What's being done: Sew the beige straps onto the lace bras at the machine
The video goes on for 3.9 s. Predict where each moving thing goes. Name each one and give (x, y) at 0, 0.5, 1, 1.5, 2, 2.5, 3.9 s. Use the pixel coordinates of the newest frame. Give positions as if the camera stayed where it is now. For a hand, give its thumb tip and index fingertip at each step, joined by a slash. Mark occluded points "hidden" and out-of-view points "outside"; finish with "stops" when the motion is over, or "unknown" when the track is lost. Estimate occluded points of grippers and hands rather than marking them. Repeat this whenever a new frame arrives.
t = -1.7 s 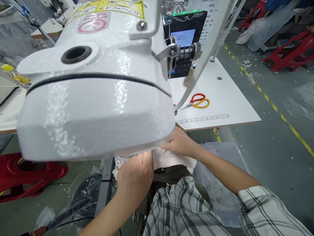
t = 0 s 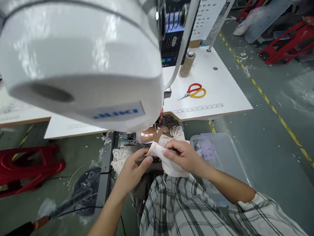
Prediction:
white lace bra with beige strap: (169, 152) (154, 176) (155, 160) (157, 157) (163, 155) (168, 159) (159, 157)
red and yellow handled scissors: (193, 92) (193, 92) (193, 92) (193, 92) (193, 92) (192, 93) (168, 166)
left hand: (154, 157)/(156, 155) (120, 174)/(128, 171) (128, 161)/(126, 161) (139, 158)/(142, 156) (144, 154)/(146, 159) (150, 156)/(150, 161) (143, 154)/(142, 163)
right hand: (163, 152)/(164, 156) (130, 181)/(134, 182) (137, 156)/(139, 154) (146, 162)/(143, 157) (147, 158)/(143, 158) (198, 95)/(193, 92) (170, 177)/(164, 162)

